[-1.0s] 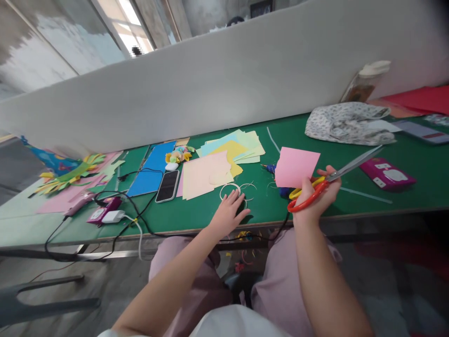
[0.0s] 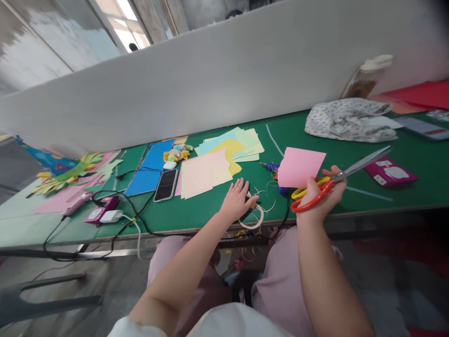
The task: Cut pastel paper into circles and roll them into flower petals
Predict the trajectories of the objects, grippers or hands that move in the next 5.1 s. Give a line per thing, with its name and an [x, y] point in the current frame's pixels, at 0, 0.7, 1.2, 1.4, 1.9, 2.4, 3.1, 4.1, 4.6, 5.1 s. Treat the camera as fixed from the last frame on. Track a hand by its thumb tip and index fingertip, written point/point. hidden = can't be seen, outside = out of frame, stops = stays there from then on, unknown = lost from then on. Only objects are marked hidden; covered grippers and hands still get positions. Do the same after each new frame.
scissors with red and yellow handles: [334, 180] [339, 181] [337, 180] [338, 180] [339, 180] [335, 180] [335, 179] [333, 181] [334, 181] [354, 182]
curled cream paper trimmings: [252, 214] [251, 231] [247, 237] [243, 236] [243, 236] hidden hidden hidden hidden hidden
left hand: [254, 196]/[252, 184] [268, 211]/[270, 196] [267, 218]/[269, 203] [277, 213]/[278, 195] [268, 223]/[270, 202] [257, 222]/[253, 200] [257, 232]/[256, 227] unknown
right hand: [308, 179]/[330, 169] [313, 181]/[335, 171] [312, 181]/[333, 171] [312, 181]/[333, 171] [313, 182]/[334, 171] [311, 183]/[331, 170] [311, 182]/[331, 171] [309, 182]/[330, 171] [309, 183]/[330, 172] [315, 179]/[346, 169]

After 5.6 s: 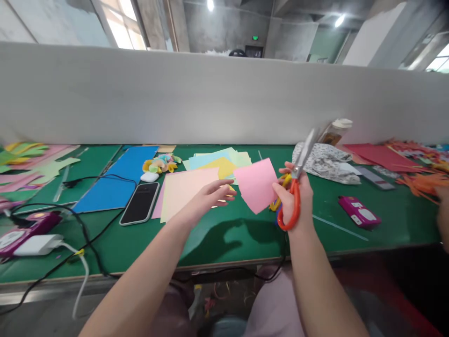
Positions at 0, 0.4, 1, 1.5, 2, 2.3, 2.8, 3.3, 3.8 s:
scissors with red and yellow handles: [295, 178] [268, 173] [252, 186] [264, 184] [223, 202] [218, 210] [219, 208] stops
pink paper sheet: [257, 184] [222, 170] [217, 213] [226, 186] [185, 180] [185, 182] stops
left hand: [231, 185]/[236, 183] [216, 182]/[218, 179] [218, 196]/[221, 188] [231, 189]/[231, 186] [198, 180]/[192, 181] [200, 182]/[194, 186] [207, 186]/[200, 194] [204, 186]/[199, 192] [205, 187]/[197, 191]
right hand: [273, 184]/[285, 166] [252, 175]/[259, 162] [237, 196]/[240, 178] [248, 185]/[258, 175] [211, 220]/[217, 195] [202, 232]/[209, 201] [205, 228]/[211, 196] [199, 232]/[211, 197] [208, 226]/[209, 197]

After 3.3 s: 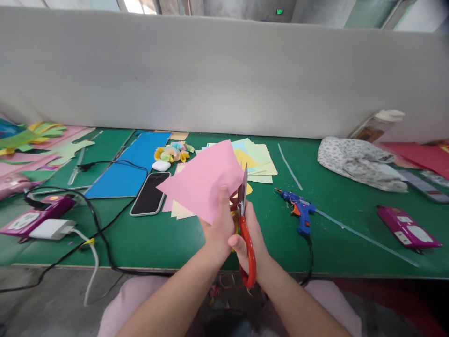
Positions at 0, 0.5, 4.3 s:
pink paper sheet: [204, 180] [203, 178] [215, 165]
left hand: [223, 183]/[214, 188] [224, 185]/[212, 187] [233, 182]/[228, 187]
right hand: [217, 242]/[229, 197] [231, 239]/[228, 196] unknown

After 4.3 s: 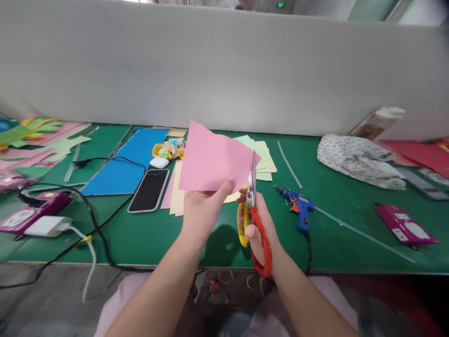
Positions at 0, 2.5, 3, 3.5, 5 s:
left hand: [232, 179]/[227, 184] [225, 173]/[221, 172] [238, 182]/[232, 181] [231, 180]/[225, 182] [239, 181]/[235, 181]

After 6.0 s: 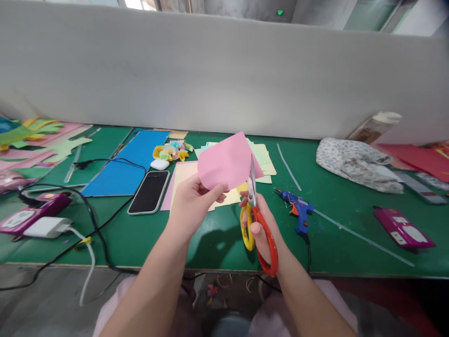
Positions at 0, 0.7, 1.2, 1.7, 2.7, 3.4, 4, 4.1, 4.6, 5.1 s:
scissors with red and yellow handles: [253, 202] [245, 208] [248, 206] [251, 203] [249, 205] [250, 204] stops
pink paper sheet: [226, 162] [211, 168] [217, 170] [221, 164] [217, 174] [219, 170] [220, 170] [220, 169] [225, 170] [225, 169]
left hand: [228, 185]/[223, 184] [233, 180]/[229, 178] [237, 187]/[231, 184] [231, 184]/[223, 183] [236, 189]/[231, 181] [230, 187]/[221, 184] [230, 187]/[221, 183] [227, 185]/[219, 176] stops
right hand: [254, 228]/[240, 196] [238, 230]/[232, 203] [248, 232]/[234, 201] [251, 229]/[237, 197] [250, 235]/[234, 196] [254, 234]/[236, 198] [256, 228]/[239, 203] [252, 225]/[239, 204] [253, 226]/[239, 196] [253, 218]/[239, 201]

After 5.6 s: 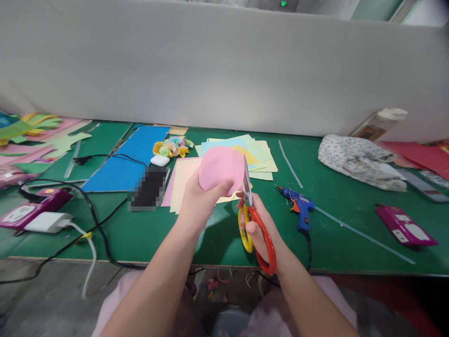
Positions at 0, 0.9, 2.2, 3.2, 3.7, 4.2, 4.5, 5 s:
left hand: [234, 178]/[224, 167] [233, 184]/[224, 167] [233, 177]/[219, 160] [227, 178]/[214, 157] [230, 183]/[217, 154] [228, 183]/[215, 152] [223, 177]/[202, 145] [224, 179]/[205, 146]
right hand: [254, 229]/[236, 194] [252, 229]/[237, 193] [247, 225]/[235, 197] [246, 220]/[237, 203] [250, 226]/[237, 199] [250, 225]/[237, 198] [246, 218]/[238, 204] [251, 223]/[238, 196]

